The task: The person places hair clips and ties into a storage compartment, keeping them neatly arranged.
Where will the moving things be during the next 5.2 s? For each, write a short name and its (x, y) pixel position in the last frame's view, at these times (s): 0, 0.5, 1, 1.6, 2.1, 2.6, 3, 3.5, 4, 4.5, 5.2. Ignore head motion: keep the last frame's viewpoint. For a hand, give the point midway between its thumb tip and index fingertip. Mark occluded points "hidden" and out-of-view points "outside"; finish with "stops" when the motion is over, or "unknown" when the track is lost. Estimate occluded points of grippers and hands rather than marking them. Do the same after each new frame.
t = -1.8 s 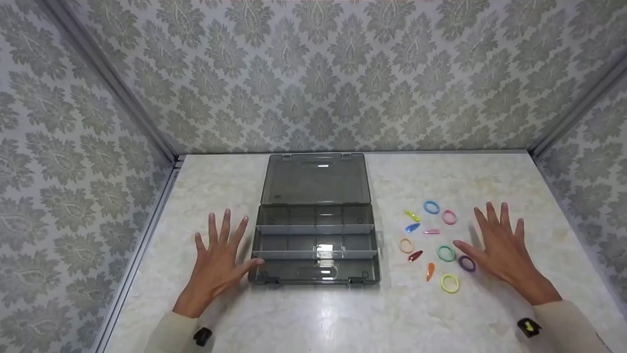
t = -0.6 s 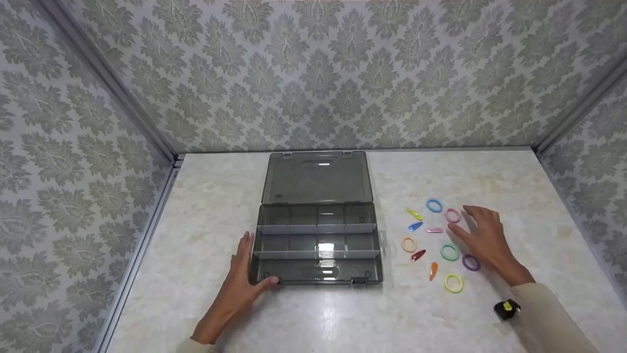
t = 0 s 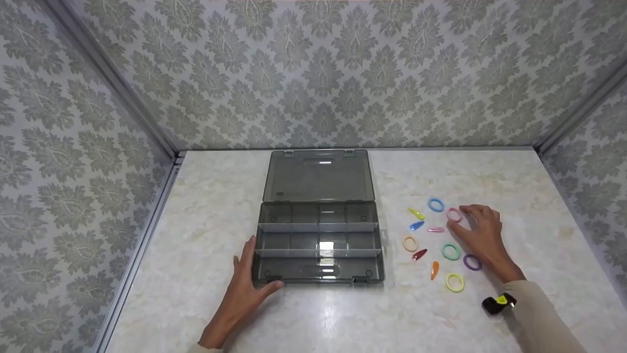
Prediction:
pink hair tie: (454, 215) (455, 215) (455, 215) (455, 215) (454, 215) (442, 208) (423, 204) (395, 208) (368, 215) (346, 216) (308, 235)
right hand: (448, 213) (448, 214) (448, 213) (448, 213) (447, 213) (435, 209) (416, 205) (388, 208) (362, 214) (341, 216) (303, 236)

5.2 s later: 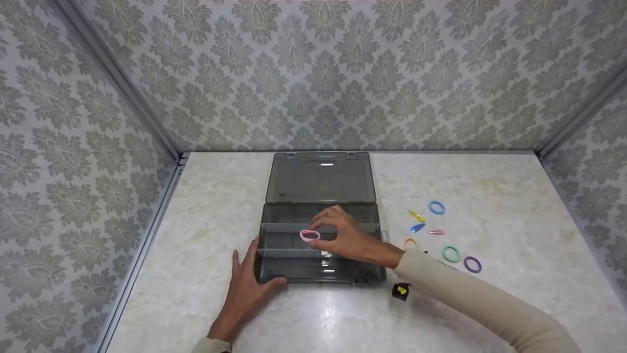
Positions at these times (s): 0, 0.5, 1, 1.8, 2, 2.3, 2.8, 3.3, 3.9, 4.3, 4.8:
pink hair tie: (310, 235) (292, 248) (284, 260) (272, 265) stops
right hand: (305, 236) (288, 249) (279, 259) (265, 263) (266, 263) (265, 265) (265, 264) (270, 262) (299, 252) (314, 247) (335, 242)

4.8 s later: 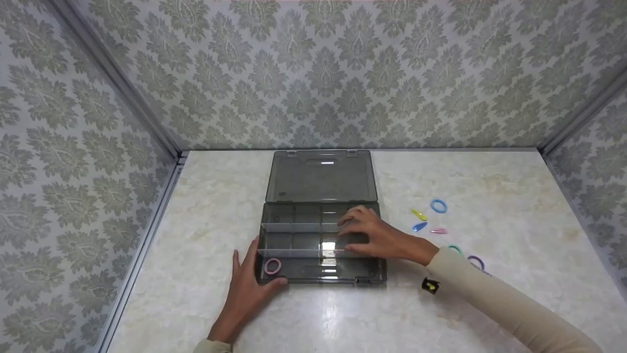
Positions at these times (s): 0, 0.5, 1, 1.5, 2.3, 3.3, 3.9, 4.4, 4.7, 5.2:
blue hair tie: (439, 206) (439, 206) (439, 206) (439, 206) (439, 206) (439, 206) (439, 206) (436, 204) (427, 206) (414, 205)
right hand: (336, 241) (358, 231) (384, 220) (405, 209) (432, 203) (432, 204) (431, 203) (429, 203) (421, 204) (407, 204)

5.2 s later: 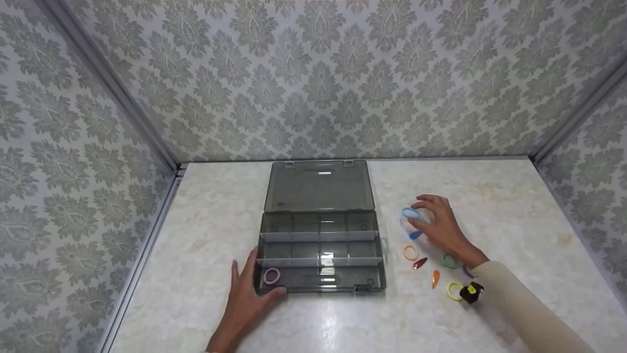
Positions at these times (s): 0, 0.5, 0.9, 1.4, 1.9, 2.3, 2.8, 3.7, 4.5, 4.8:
blue hair tie: (410, 213) (393, 218) (377, 227) (358, 243) (341, 257) (328, 264) (317, 267) (296, 277) stops
right hand: (404, 212) (386, 218) (371, 228) (351, 244) (335, 257) (322, 264) (311, 268) (291, 275) stops

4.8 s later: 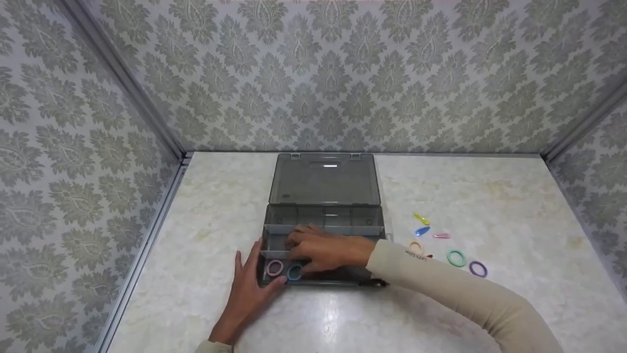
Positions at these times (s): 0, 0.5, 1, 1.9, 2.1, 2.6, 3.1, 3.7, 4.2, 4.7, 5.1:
right hand: (289, 267) (315, 248) (346, 226) (398, 216) (411, 217) (434, 231) (446, 246) (447, 252) stops

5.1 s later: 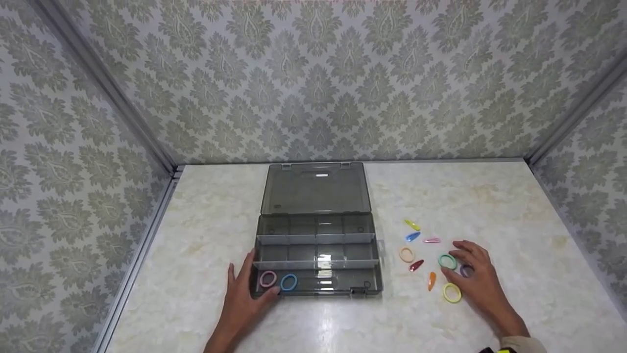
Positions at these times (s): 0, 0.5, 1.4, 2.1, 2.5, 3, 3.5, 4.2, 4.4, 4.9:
green hair tie: (448, 262) (448, 261) (425, 253) (395, 250) (379, 253) (354, 261) (337, 268) (325, 277) (321, 281) (313, 280)
right hand: (437, 259) (438, 258) (416, 251) (390, 250) (372, 253) (346, 261) (330, 268) (317, 278) (314, 278) (305, 279)

